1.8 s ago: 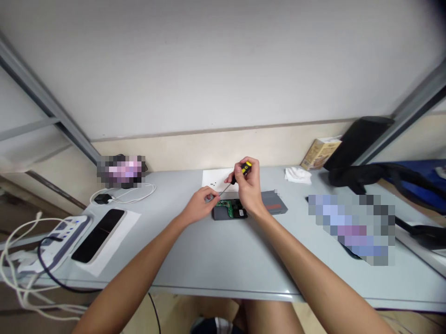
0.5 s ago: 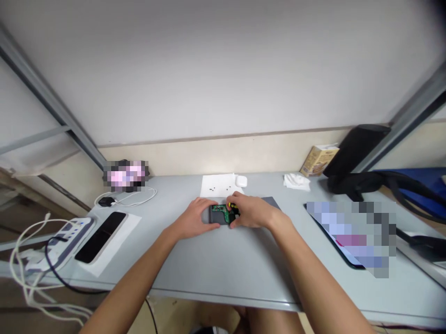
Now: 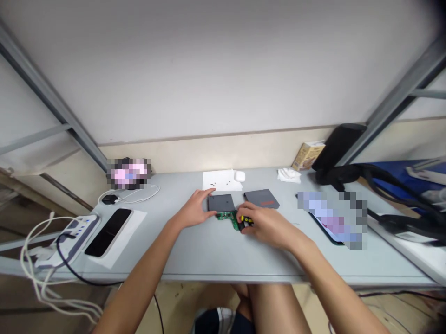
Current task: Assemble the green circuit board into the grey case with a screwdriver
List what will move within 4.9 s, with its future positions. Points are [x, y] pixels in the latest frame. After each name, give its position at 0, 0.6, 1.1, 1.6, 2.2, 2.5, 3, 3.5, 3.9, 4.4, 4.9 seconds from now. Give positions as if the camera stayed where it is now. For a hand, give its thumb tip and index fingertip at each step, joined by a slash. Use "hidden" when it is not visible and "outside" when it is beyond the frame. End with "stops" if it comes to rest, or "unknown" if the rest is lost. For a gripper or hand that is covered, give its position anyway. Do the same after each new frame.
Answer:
black and yellow screwdriver: [247, 221] [257, 207] [253, 212] [254, 212] [253, 213] [254, 213] [254, 213] [254, 213] [257, 214] [259, 211] [257, 215]
left hand: [215, 213]/[214, 190] [209, 205]/[211, 195] [209, 209]/[211, 209] [209, 211]/[212, 209] [207, 210]/[212, 208] [208, 208]/[212, 206] [198, 200]/[199, 204] [186, 195]/[186, 206] [191, 196]/[190, 198] [186, 192]/[196, 203] [196, 199]/[199, 201]
right hand: [245, 226]/[239, 221] [253, 206]/[249, 201] [247, 209]/[243, 204] [248, 210]/[244, 204] [248, 210]/[243, 205] [249, 211]/[242, 204] [250, 213]/[244, 205] [252, 213]/[246, 206] [254, 213]/[249, 207] [255, 212]/[251, 204] [254, 214]/[249, 208]

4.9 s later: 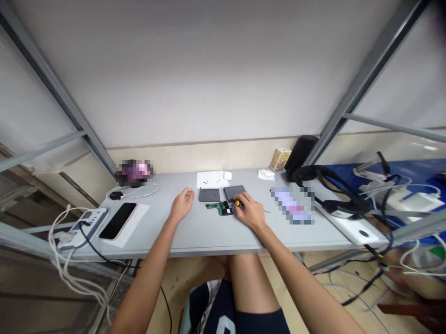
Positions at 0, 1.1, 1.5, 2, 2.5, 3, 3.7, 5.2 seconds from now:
black and yellow screwdriver: [240, 205] [234, 214] [228, 207] [224, 198] [223, 203] [229, 197] [233, 195] [235, 176]
green circuit board: [221, 208] [220, 210] [214, 198] [212, 195] [212, 199] [216, 198] stops
left hand: [193, 193]/[195, 195] [200, 201]/[201, 199] [199, 201]/[202, 195] [198, 201]/[200, 195] [199, 203]/[201, 198] [213, 202]/[216, 192] [219, 206]/[223, 195] [221, 207]/[222, 195]
right hand: [238, 204]/[235, 200] [226, 215]/[226, 209] [219, 207]/[221, 200] [214, 200]/[217, 195] [214, 204]/[214, 196] [223, 192]/[222, 189] [228, 190]/[228, 193] [247, 163]/[237, 172]

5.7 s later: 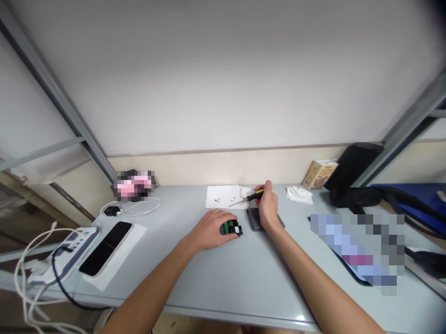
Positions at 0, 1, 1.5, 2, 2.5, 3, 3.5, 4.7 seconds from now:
tiny black screw: hidden [234, 198] [228, 201] [225, 207] [222, 208] [224, 208] [224, 212] hidden
left hand: [237, 237]/[238, 221] [237, 236]/[239, 223] [224, 211]/[226, 207] [226, 212]/[228, 213] [222, 211]/[224, 207] [222, 210]/[225, 213] [224, 212]/[226, 214] [228, 215]/[230, 215]
right hand: [269, 179]/[256, 191] [265, 180]/[256, 191] [270, 179]/[257, 191] [263, 181]/[252, 194] [264, 182]/[254, 194] [265, 182]/[254, 195] [267, 183]/[256, 196] [249, 185]/[249, 182]

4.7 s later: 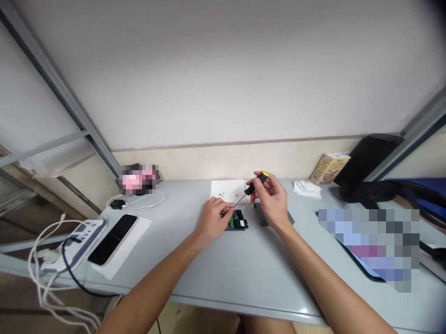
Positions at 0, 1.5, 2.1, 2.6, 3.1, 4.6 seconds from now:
black and yellow screwdriver: [252, 187] [247, 192] [251, 193] [249, 195] [254, 191] [250, 199]
left hand: [232, 209]/[235, 209] [240, 229]/[243, 212] [239, 229]/[238, 220] [239, 229]/[236, 223] stops
right hand: [255, 179]/[255, 175] [242, 189]/[243, 186] [245, 187]/[248, 178] [255, 181]/[251, 186] [264, 176]/[250, 181] [256, 186]/[255, 193]

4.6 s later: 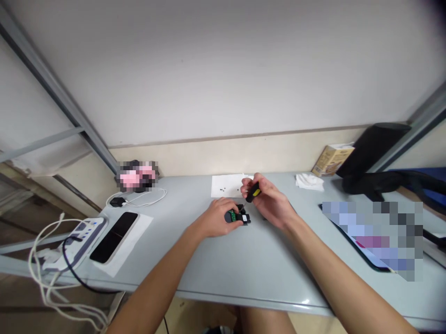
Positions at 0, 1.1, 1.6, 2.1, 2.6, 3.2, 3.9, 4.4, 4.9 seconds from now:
black and yellow screwdriver: [252, 193] [257, 185] [254, 190] [255, 191] [249, 194] [255, 191] [250, 192] [255, 189] [254, 194]
left hand: [242, 224]/[238, 218] [243, 224]/[240, 217] [243, 224]/[240, 217] [242, 224]/[240, 214] [242, 224]/[239, 216] [242, 224]/[240, 215] [242, 226]/[241, 213] [243, 225]/[243, 213] [242, 225]/[243, 207]
right hand: [260, 180]/[257, 187] [265, 169]/[254, 175] [262, 173]/[259, 180] [253, 179]/[254, 186] [256, 177]/[248, 188] [257, 175]/[254, 181] [257, 174]/[246, 181] [264, 169]/[255, 176] [260, 172]/[255, 179]

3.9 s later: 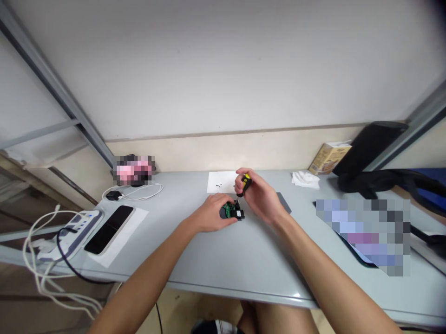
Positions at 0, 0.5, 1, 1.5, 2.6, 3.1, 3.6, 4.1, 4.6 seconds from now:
right hand: [251, 169]/[240, 176] [258, 164]/[250, 171] [254, 167]/[249, 174] [248, 172]/[254, 178] [255, 167]/[251, 176] [259, 166]/[252, 176] [248, 173]/[252, 180] [253, 168]/[249, 174] [260, 164]/[249, 172]

